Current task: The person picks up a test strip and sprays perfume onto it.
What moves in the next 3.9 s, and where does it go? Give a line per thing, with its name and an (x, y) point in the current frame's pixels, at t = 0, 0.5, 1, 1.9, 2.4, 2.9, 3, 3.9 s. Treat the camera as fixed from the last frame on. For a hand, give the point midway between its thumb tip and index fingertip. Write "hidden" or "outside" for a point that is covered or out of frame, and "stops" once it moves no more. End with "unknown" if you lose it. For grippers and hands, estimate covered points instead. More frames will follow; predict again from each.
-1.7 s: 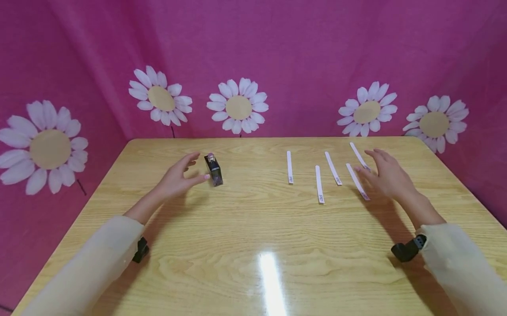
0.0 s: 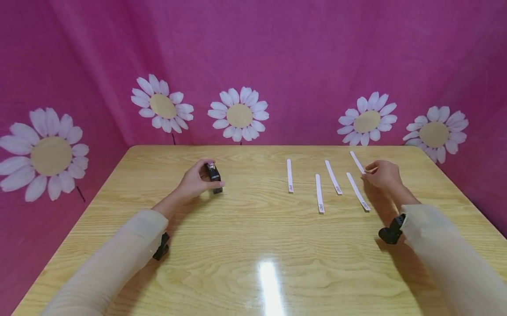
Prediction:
dark perfume spray bottle: (214, 177) (214, 178) (213, 169) (211, 155) (213, 161) (214, 162) (214, 162) (222, 169)
white paper test strip: (359, 164) (358, 165) (361, 164) (367, 156) (367, 158) (360, 158) (359, 158) (333, 158)
left hand: (224, 172) (223, 173) (224, 164) (221, 149) (222, 153) (222, 150) (222, 151) (232, 158)
right hand: (363, 173) (364, 175) (368, 174) (374, 171) (373, 172) (366, 173) (365, 173) (342, 171)

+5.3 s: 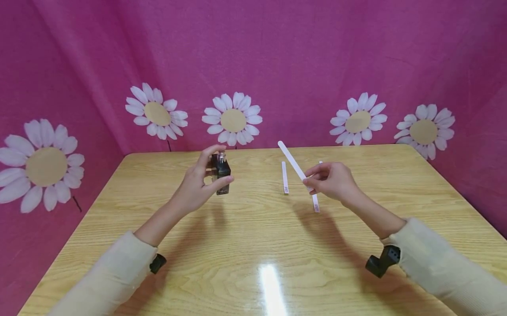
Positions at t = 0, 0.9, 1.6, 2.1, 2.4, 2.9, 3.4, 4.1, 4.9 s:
dark perfume spray bottle: (223, 174) (223, 175) (225, 177) (222, 174) (218, 173) (215, 174) (212, 174) (208, 175) (204, 175)
white paper test strip: (294, 163) (271, 172) (273, 171) (278, 169) (287, 170) (310, 165) (339, 162) (358, 168) (361, 175)
left hand: (233, 163) (235, 167) (237, 169) (233, 165) (229, 163) (226, 163) (224, 164) (220, 164) (215, 164)
right hand: (306, 179) (286, 186) (288, 185) (292, 184) (299, 184) (317, 181) (342, 174) (362, 177) (368, 181)

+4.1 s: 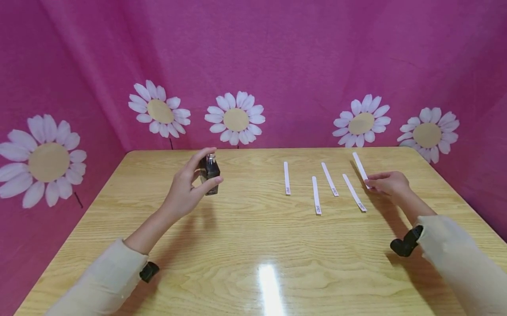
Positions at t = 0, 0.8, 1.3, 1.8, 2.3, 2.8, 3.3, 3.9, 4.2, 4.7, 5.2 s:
dark perfume spray bottle: (211, 174) (207, 174) (207, 174) (206, 175) (205, 176) (207, 176) (208, 176) (212, 177) (214, 176) (217, 176) (222, 178)
white paper test strip: (354, 193) (354, 193) (354, 193) (352, 192) (349, 192) (345, 186) (342, 181) (321, 181) (314, 181) (304, 186) (295, 186)
right hand: (364, 179) (370, 183) (362, 191) (355, 199) (354, 200) (347, 194) (340, 192) (325, 191) (318, 192) (310, 195) (303, 195)

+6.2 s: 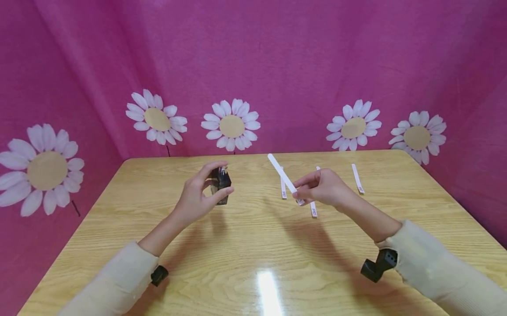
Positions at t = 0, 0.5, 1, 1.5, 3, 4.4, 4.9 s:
dark perfume spray bottle: (222, 184) (219, 182) (215, 180) (212, 182) (210, 182) (208, 181) (203, 182)
white paper test strip: (285, 178) (284, 179) (289, 179) (312, 179) (351, 197) (355, 213) (355, 213)
white paper test strip: (318, 169) (318, 169) (318, 169) (318, 169) (318, 169) (319, 180) (312, 180)
left hand: (234, 175) (231, 173) (227, 169) (224, 171) (221, 173) (220, 171) (214, 173)
right hand: (295, 190) (294, 193) (299, 192) (318, 191) (354, 204) (328, 187) (327, 189)

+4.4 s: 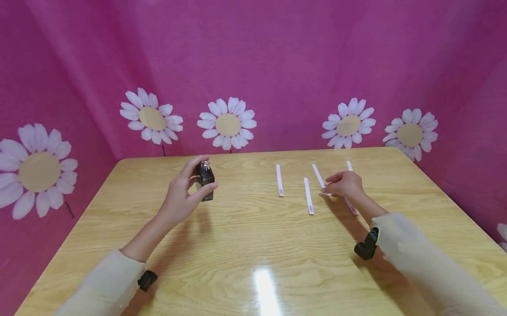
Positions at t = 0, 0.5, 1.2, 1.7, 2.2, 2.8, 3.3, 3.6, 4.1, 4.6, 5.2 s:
dark perfume spray bottle: (206, 180) (201, 181) (201, 180) (200, 180) (202, 181) (207, 181) (209, 181) (210, 180) (215, 181) stops
white paper test strip: (319, 177) (316, 178) (315, 176) (310, 166) (308, 168) (299, 174) (290, 176) (287, 177) (284, 179) (283, 178) (277, 177)
left hand: (217, 170) (212, 172) (213, 171) (212, 171) (214, 171) (219, 172) (220, 171) (222, 171) (228, 170) stops
right hand: (324, 185) (323, 186) (322, 186) (313, 179) (309, 178) (301, 186) (294, 187) (292, 188) (288, 188) (288, 189) (284, 189)

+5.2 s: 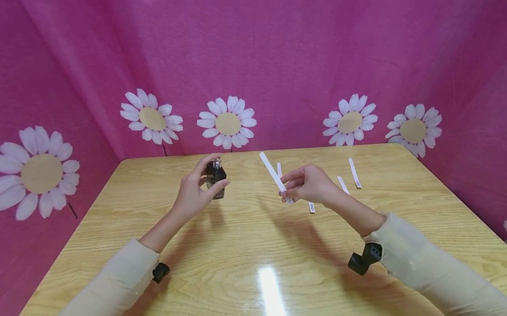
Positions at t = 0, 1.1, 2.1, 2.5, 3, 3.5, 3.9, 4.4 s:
dark perfume spray bottle: (217, 179) (208, 177) (207, 177) (207, 178) (208, 179) (207, 179) (208, 181) (208, 183)
white paper test strip: (275, 176) (307, 171) (321, 172) stops
white paper test strip: (311, 207) (311, 207) (311, 207) (311, 207) (311, 207) (311, 207) (300, 195) (296, 192)
left hand: (230, 168) (220, 166) (218, 167) (219, 169) (220, 169) (219, 170) stops
right hand: (283, 188) (311, 182) (324, 178) (325, 177) (325, 184) (317, 193) (311, 197) (312, 199)

